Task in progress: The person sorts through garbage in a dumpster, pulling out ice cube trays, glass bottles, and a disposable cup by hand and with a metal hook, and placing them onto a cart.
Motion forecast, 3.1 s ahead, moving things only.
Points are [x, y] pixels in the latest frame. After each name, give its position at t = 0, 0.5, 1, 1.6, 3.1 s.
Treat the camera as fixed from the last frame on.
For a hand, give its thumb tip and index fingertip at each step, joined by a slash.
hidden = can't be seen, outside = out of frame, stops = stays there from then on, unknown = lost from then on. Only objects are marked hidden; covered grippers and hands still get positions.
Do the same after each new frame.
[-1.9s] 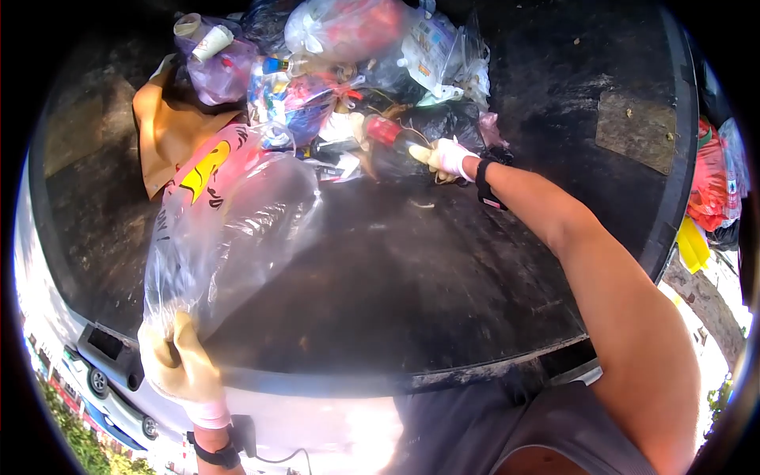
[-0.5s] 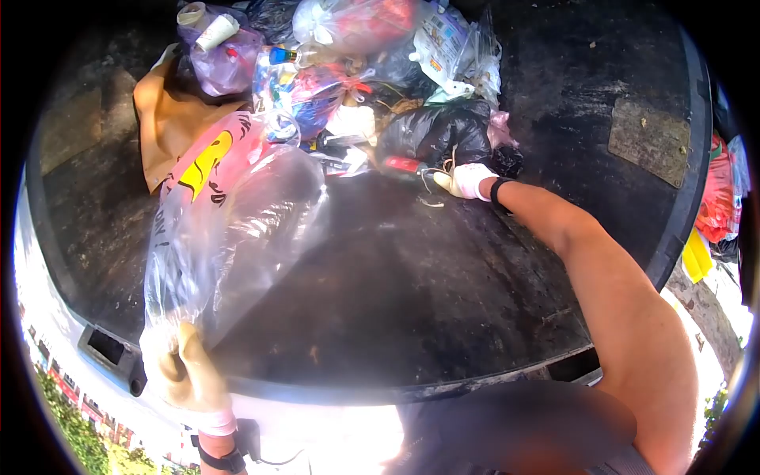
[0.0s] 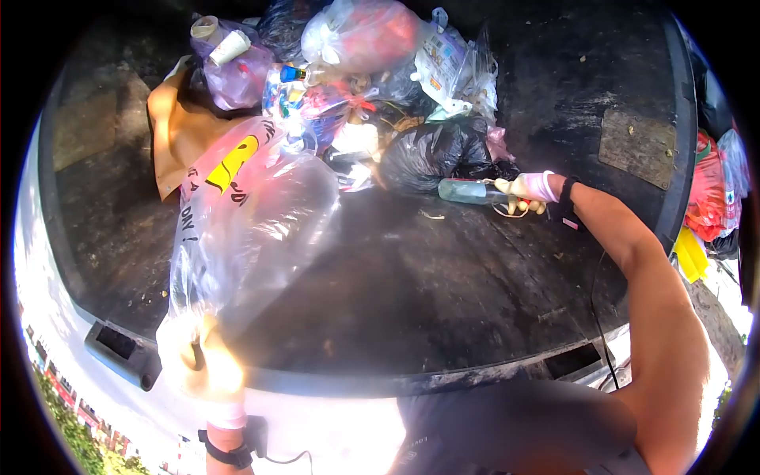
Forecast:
glass bottle with red label: [470, 192] [400, 136] [407, 133] [413, 168] [645, 360]
left hand: [195, 324]/[199, 327] [195, 323]/[195, 321] [194, 323]/[193, 321] [191, 326]/[191, 324] [334, 403]/[304, 376]
right hand: [494, 180]/[510, 214] [437, 151]/[431, 182] [431, 152]/[438, 177] [426, 185]/[445, 201] [625, 384]/[612, 376]

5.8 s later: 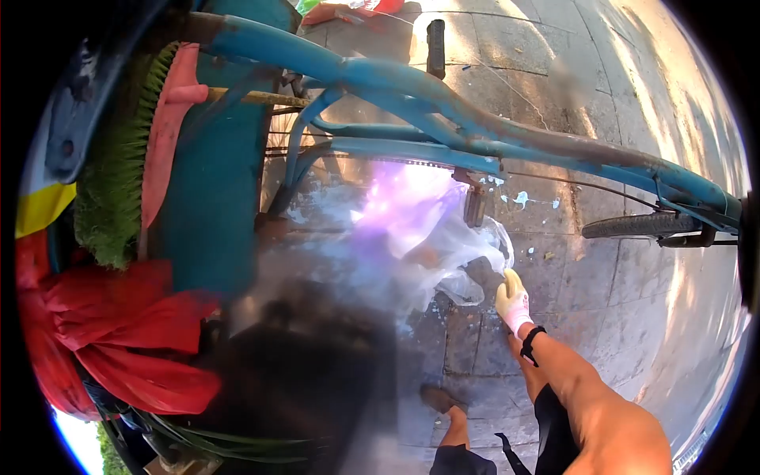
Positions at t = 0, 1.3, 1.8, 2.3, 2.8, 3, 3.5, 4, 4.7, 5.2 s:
clear plastic bag with yellow smiley print: hidden outside [420, 377] [404, 236] [342, 213] [349, 224] [333, 269] [333, 269] [333, 269] [510, 332]

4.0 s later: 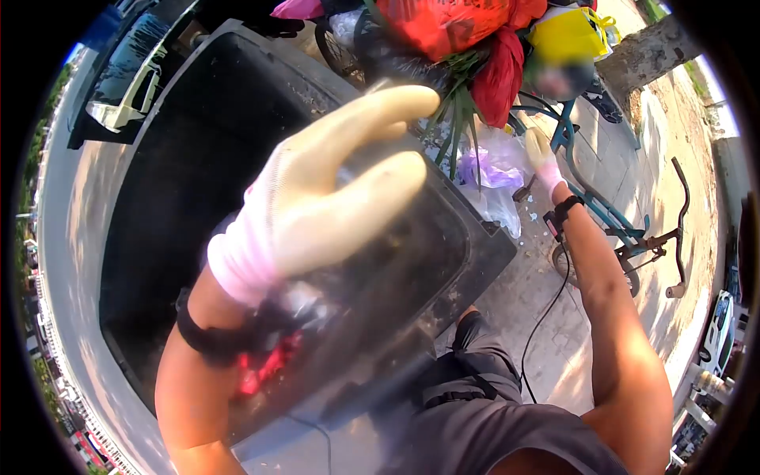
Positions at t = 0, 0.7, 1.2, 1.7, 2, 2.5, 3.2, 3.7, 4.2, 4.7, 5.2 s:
clear plastic bag with yellow smiley print: [496, 154] [496, 154] [542, 225] [498, 196] [479, 185] [487, 153] [504, 160] [512, 176] [512, 167] stops
left hand: [390, 166]/[407, 107] [220, 322]/[222, 314] [420, 362]/[402, 303] unknown
right hand: [526, 134]/[533, 127] [452, 230]/[468, 197] [549, 253]/[568, 254] unknown

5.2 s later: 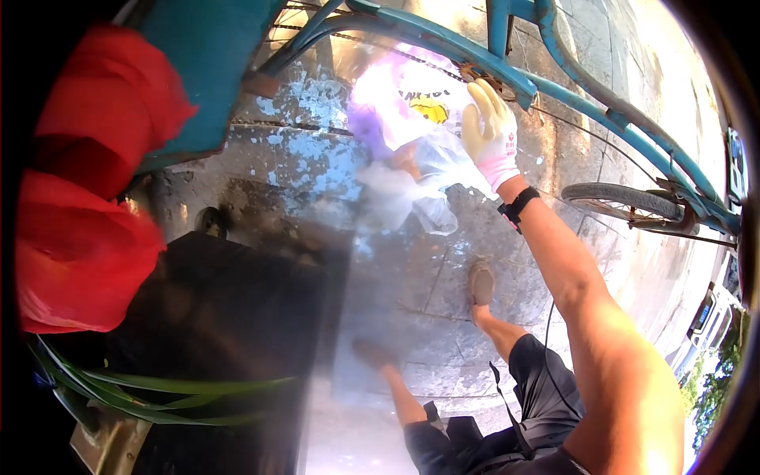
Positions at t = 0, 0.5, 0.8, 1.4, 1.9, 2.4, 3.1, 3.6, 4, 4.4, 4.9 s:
clear glass bottle with blue cap: hidden hidden hidden hidden hidden hidden [256, 452] [241, 460] [249, 400] [271, 380] [244, 396]
left hand: [383, 324]/[366, 302] outside unknown
right hand: [472, 109]/[473, 88] [442, 351]/[444, 326] outside unknown

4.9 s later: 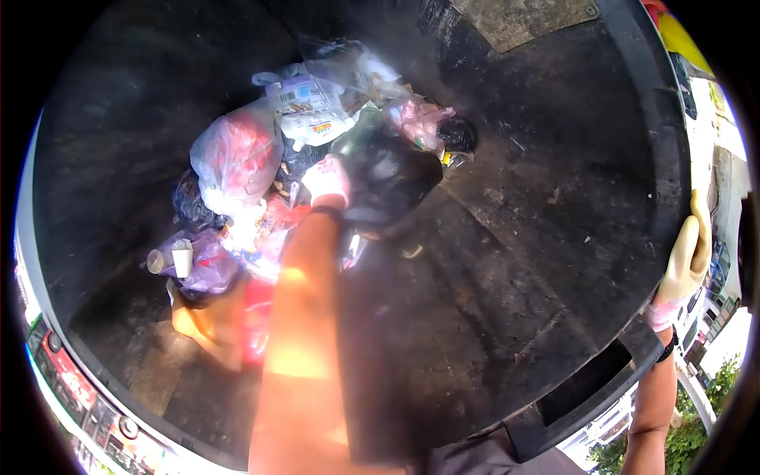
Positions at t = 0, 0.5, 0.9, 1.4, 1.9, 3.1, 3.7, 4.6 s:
clear glass bottle with blue cap: [374, 166] [396, 158] [404, 153] [409, 172] [289, 126] [349, 179] [417, 235] [736, 288]
left hand: [336, 170]/[332, 171] [359, 188]/[352, 175] [397, 172]/[388, 173] [409, 194]/[410, 200] [292, 186]/[294, 182] [352, 216]/[335, 212] [259, 333]/[235, 309] [714, 325]/[738, 300]
right hand: [692, 223]/[692, 200] [690, 226]/[690, 203] [693, 224]/[694, 199] [691, 226]/[692, 199] [687, 226]/[690, 201] [689, 221]/[692, 197] [696, 228]/[703, 210] [723, 319]/[723, 302]

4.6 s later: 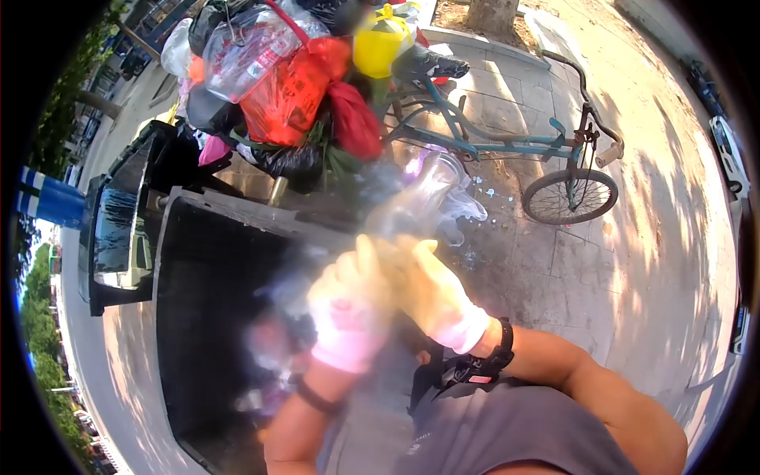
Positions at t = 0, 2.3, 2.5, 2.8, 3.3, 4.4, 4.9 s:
clear glass bottle with blue cap: [416, 204] hidden [441, 106] [441, 106] hidden hidden hidden

